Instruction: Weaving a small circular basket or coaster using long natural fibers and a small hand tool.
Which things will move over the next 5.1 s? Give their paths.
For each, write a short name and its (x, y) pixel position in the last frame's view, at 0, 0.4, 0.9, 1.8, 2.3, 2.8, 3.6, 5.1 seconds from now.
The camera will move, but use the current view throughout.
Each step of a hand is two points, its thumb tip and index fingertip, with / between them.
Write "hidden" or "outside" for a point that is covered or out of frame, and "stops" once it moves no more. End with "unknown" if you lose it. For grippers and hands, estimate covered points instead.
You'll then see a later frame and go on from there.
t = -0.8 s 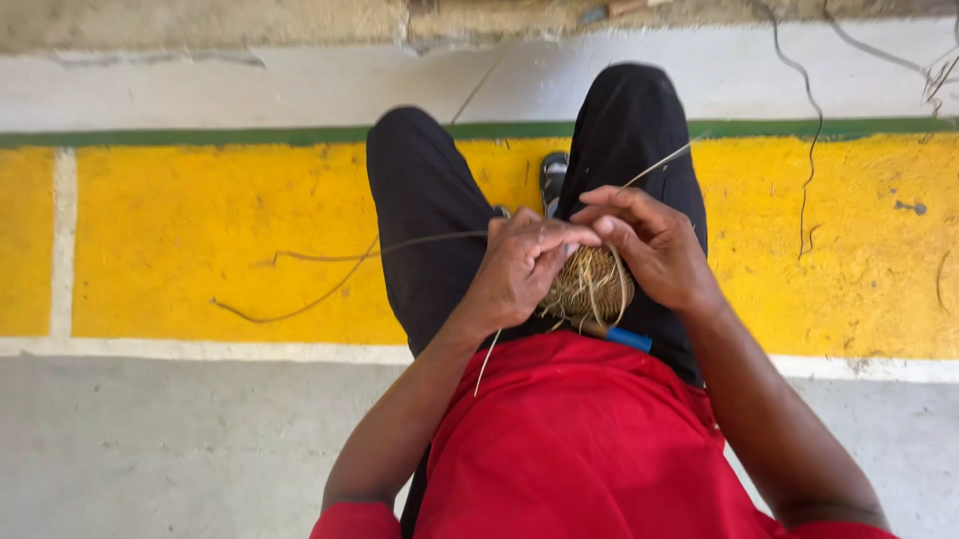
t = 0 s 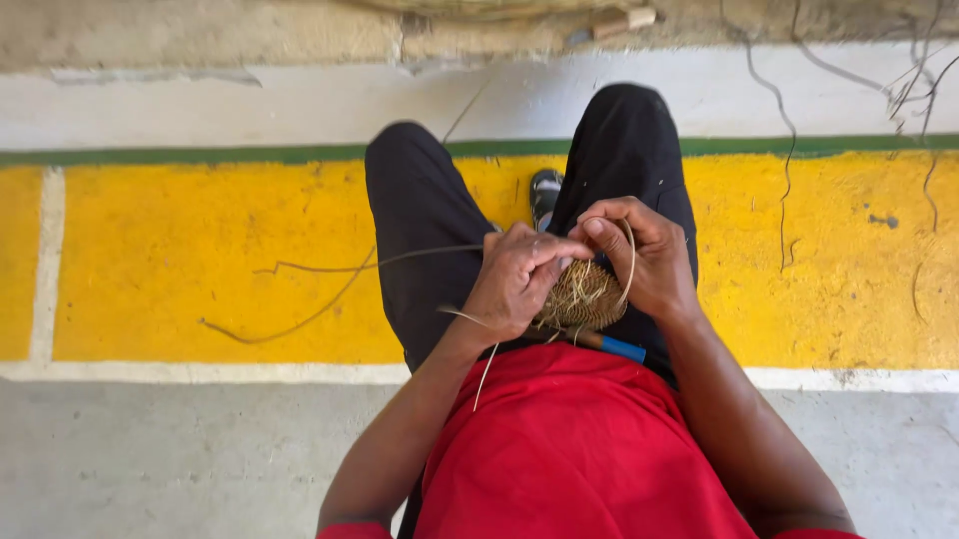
long pale weaving fiber: (631, 255) (532, 172) (624, 183) (707, 98) (720, 102) (807, 281) (656, 197) (705, 98)
left hand: (569, 263)/(587, 257) (568, 262)/(584, 258) (573, 240)/(582, 237) (571, 242)/(586, 235) (572, 242)/(587, 234) (575, 250)/(594, 240) (565, 260)/(584, 253) (559, 244)/(572, 240)
right hand: (589, 221)/(583, 217) (559, 106)/(550, 122) (786, 52)/(790, 66) (603, 251)/(607, 247) (606, 255)/(612, 248) (593, 262)/(593, 252) (603, 217)/(585, 209) (625, 233)/(659, 195)

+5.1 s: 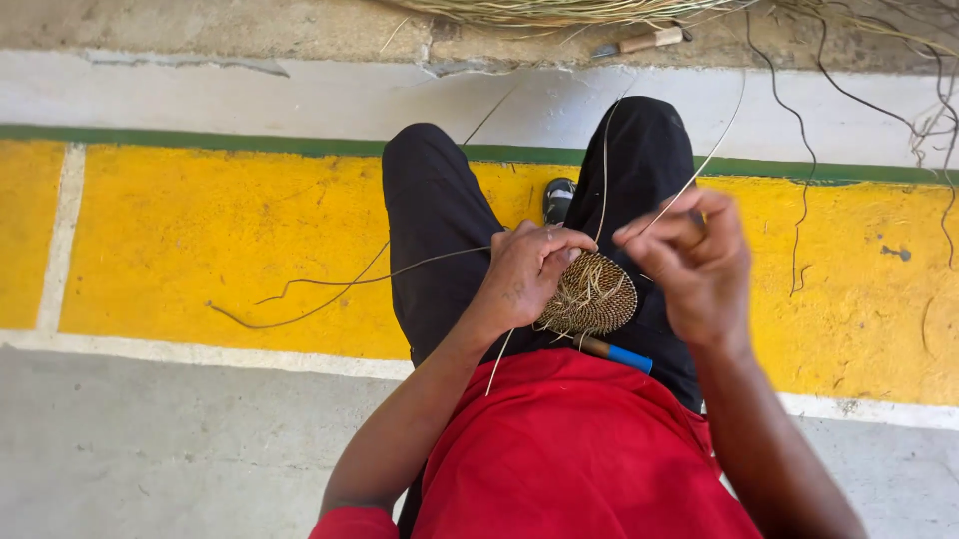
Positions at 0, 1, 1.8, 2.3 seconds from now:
long pale weaving fiber: (734, 112) (700, 169) (623, 148) (618, 189)
right hand: (646, 241)/(682, 205) (601, 264)/(603, 254) (683, 154)/(677, 153) (664, 51)/(647, 67)

